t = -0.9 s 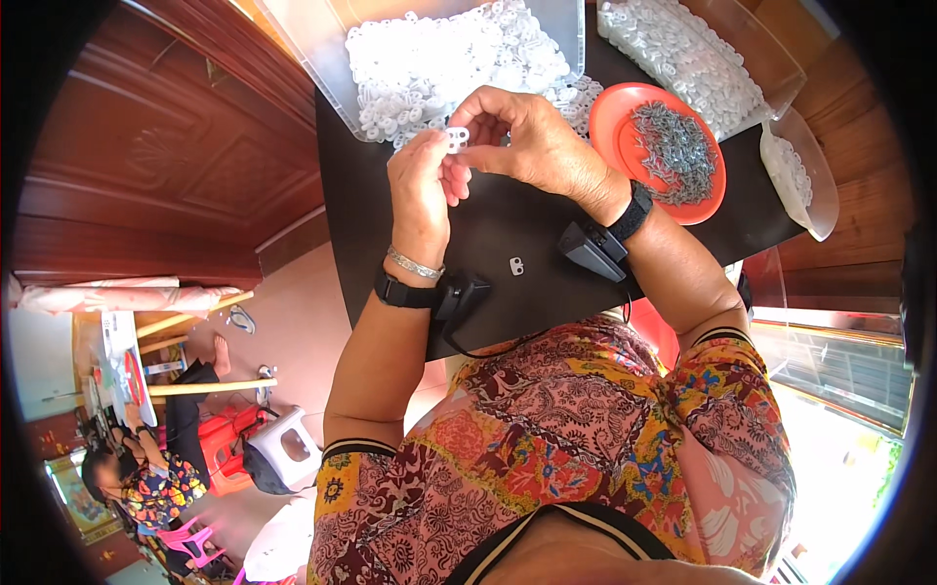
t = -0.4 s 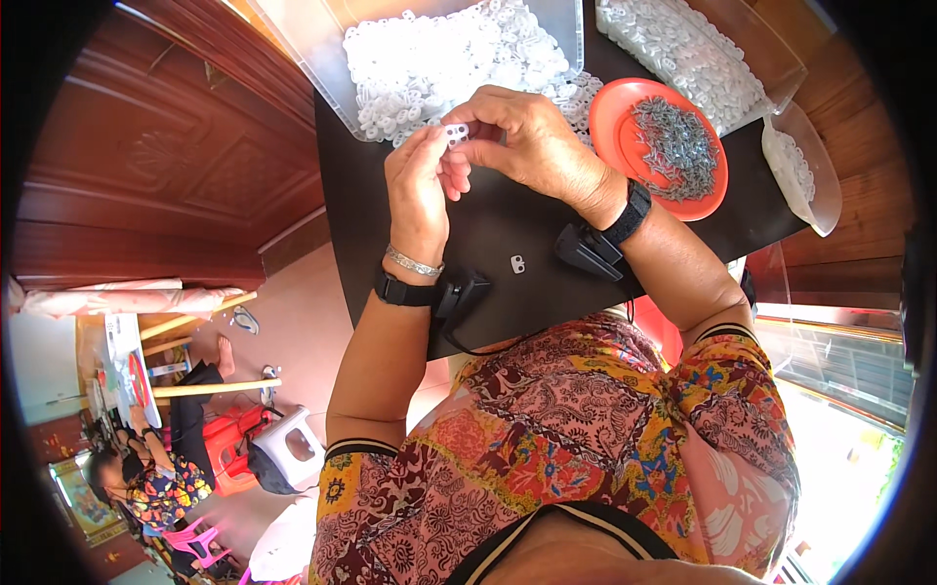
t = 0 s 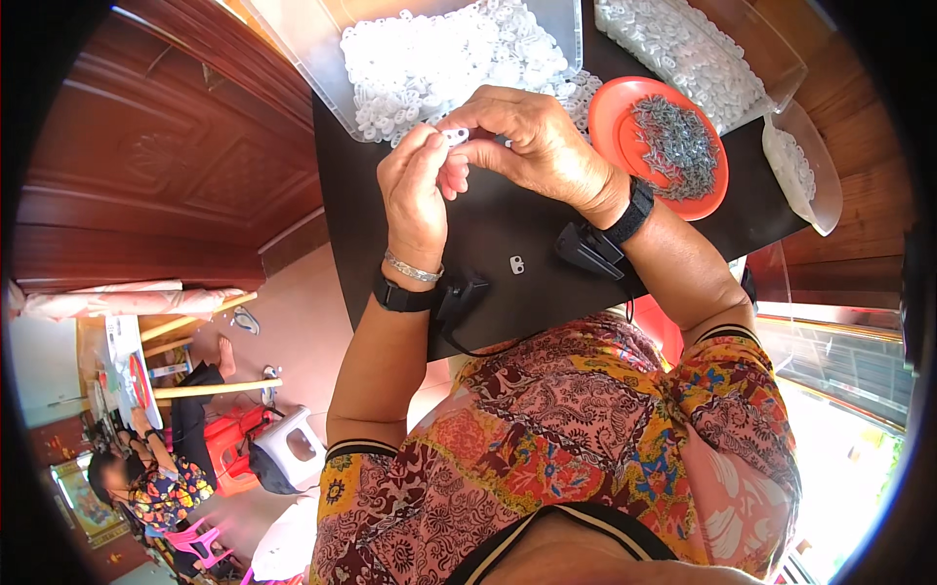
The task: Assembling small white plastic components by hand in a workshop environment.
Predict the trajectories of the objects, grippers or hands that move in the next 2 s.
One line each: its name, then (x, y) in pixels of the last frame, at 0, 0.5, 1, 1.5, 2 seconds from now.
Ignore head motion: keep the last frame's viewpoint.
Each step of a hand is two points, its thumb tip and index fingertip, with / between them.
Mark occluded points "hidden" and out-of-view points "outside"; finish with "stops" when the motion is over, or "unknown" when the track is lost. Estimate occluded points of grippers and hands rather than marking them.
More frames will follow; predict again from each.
left hand: (436, 136)/(452, 161) (434, 143)/(450, 166) (382, 124)/(400, 130) (407, 123)/(416, 126) (446, 129)/(458, 139)
right hand: (462, 157)/(449, 125) (456, 164)/(449, 144) outside (518, 129)/(511, 121) (510, 133)/(505, 124)

